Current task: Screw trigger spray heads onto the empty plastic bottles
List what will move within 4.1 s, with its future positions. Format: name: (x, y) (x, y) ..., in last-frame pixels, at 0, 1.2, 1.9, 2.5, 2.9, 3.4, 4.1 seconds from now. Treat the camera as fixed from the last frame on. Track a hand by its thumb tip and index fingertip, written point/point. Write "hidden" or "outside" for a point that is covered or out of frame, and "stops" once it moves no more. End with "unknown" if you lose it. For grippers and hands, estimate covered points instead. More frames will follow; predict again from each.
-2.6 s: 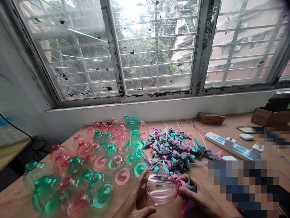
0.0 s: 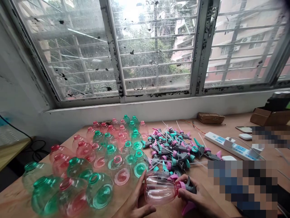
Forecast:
translucent pink plastic bottle: (160, 188) (160, 195) (160, 194) (160, 190) stops
left hand: (154, 210)/(146, 169) outside/(151, 174) outside/(148, 172) (154, 211)/(146, 170) (153, 210)/(146, 169) (153, 210)/(146, 170) (154, 212)/(144, 169)

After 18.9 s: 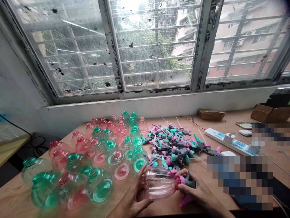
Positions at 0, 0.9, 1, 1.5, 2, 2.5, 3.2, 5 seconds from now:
translucent pink plastic bottle: (160, 183) (161, 184) (160, 184) (159, 184) (160, 184) (161, 184) (161, 185) (157, 200)
pink and grey trigger spray head: (188, 183) (188, 183) (187, 183) (187, 184) (187, 185) (188, 184) (188, 185) (191, 209)
left hand: (151, 200)/(145, 165) (154, 206)/(149, 166) (153, 202)/(147, 165) (153, 204)/(146, 166) (153, 205)/(147, 167) (152, 206)/(145, 167) (153, 212)/(147, 167) (144, 217)/(149, 175)
right hand: (177, 185)/(177, 180) (177, 186)/(177, 181) (177, 186)/(177, 181) (177, 186)/(177, 181) (177, 186)/(176, 181) (177, 185)/(177, 180) (177, 187)/(177, 181) outside/(175, 199)

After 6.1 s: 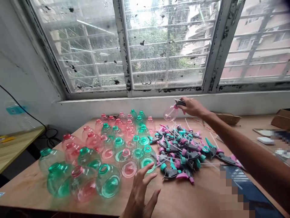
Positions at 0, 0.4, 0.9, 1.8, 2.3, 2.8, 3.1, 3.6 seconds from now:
translucent pink plastic bottle: (171, 113) (163, 113) (161, 115) (165, 114) stops
pink and grey trigger spray head: (180, 104) (166, 107) (162, 106) (167, 105) stops
translucent green plastic bottle: (148, 160) (148, 160) (148, 160) (161, 169) (166, 174) (153, 169) (157, 171) (169, 185)
teal and grey trigger spray head: hidden hidden hidden hidden (191, 165) (217, 172) (213, 170) (202, 190)
left hand: (153, 189)/(157, 177) (154, 184)/(145, 161) (156, 187)/(142, 161) (157, 182)/(157, 170) (165, 187)/(156, 163) (161, 178)/(144, 159) (163, 184)/(150, 160) (172, 201)/(158, 164)
right hand: (177, 107)/(178, 105) (165, 110)/(166, 107) (161, 108)/(161, 105) (198, 178)/(189, 167) (196, 173)/(190, 169) (224, 176)/(224, 166) (221, 172)/(216, 162) (194, 184)/(187, 180)

